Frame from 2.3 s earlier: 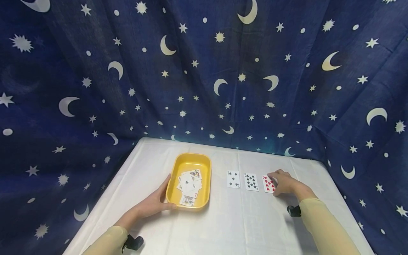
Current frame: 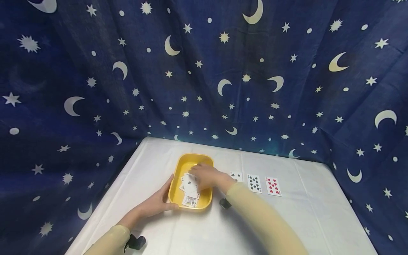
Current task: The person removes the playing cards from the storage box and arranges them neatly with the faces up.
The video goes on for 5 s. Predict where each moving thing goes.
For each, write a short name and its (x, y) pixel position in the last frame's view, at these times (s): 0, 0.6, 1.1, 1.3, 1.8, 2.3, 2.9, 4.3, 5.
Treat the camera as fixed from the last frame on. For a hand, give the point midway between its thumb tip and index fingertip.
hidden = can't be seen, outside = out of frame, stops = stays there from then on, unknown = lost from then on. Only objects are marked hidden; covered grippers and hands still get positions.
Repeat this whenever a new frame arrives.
black ace playing card: (189, 183) (189, 183) (189, 183) (189, 183) (189, 184) (189, 184) (199, 175) (260, 173) (285, 186)
right hand: (194, 182) (192, 185) (192, 185) (191, 185) (191, 185) (190, 183) (199, 176) (262, 174) (289, 189)

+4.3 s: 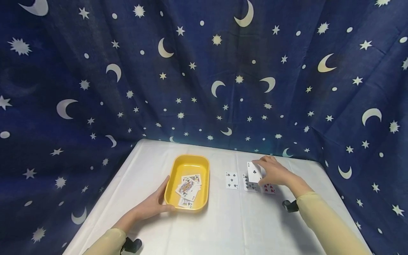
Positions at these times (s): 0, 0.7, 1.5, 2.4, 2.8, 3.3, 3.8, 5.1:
black ace playing card: (254, 172) (279, 184) (285, 186) stops
right hand: (257, 173) (283, 188) (290, 190) (291, 189) (291, 189) (291, 189) (290, 186) (231, 169)

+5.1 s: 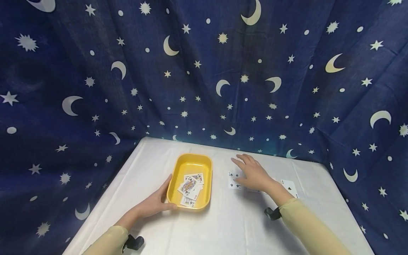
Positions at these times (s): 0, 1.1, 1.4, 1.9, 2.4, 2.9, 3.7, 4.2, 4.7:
right hand: (235, 169) (193, 182) (192, 184) (191, 189) (190, 190) (191, 190) (192, 191) (192, 191) (192, 185)

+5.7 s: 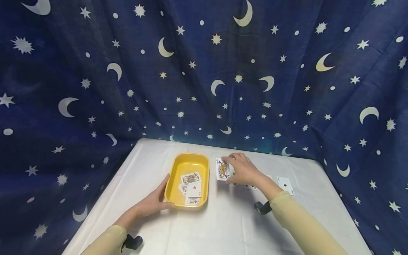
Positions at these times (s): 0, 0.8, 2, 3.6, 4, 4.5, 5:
jack of clubs playing card: (222, 169) (262, 173) (304, 187) stops
right hand: (225, 171) (264, 174) (309, 191) (310, 190) (301, 179) (262, 167) (228, 167)

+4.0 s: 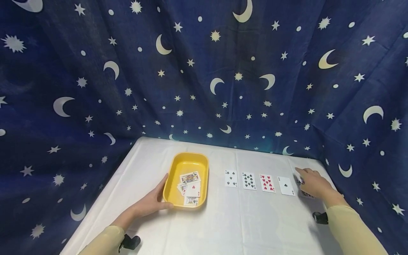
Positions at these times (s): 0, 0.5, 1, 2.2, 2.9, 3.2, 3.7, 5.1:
right hand: (302, 179) (262, 167) (227, 167) (187, 190) (185, 193) (186, 193) (186, 194) (188, 184)

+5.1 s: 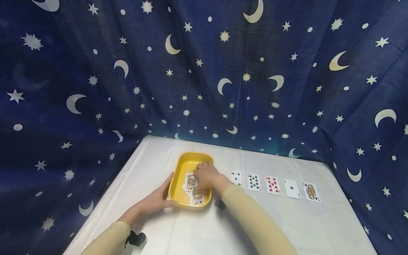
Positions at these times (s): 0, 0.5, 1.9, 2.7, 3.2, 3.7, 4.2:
king of spades playing card: (191, 182) (191, 182) (192, 177) (226, 167) (239, 180) (240, 189) (238, 199)
right hand: (194, 183) (194, 184) (194, 178) (229, 169) (243, 182) (243, 191) (241, 200)

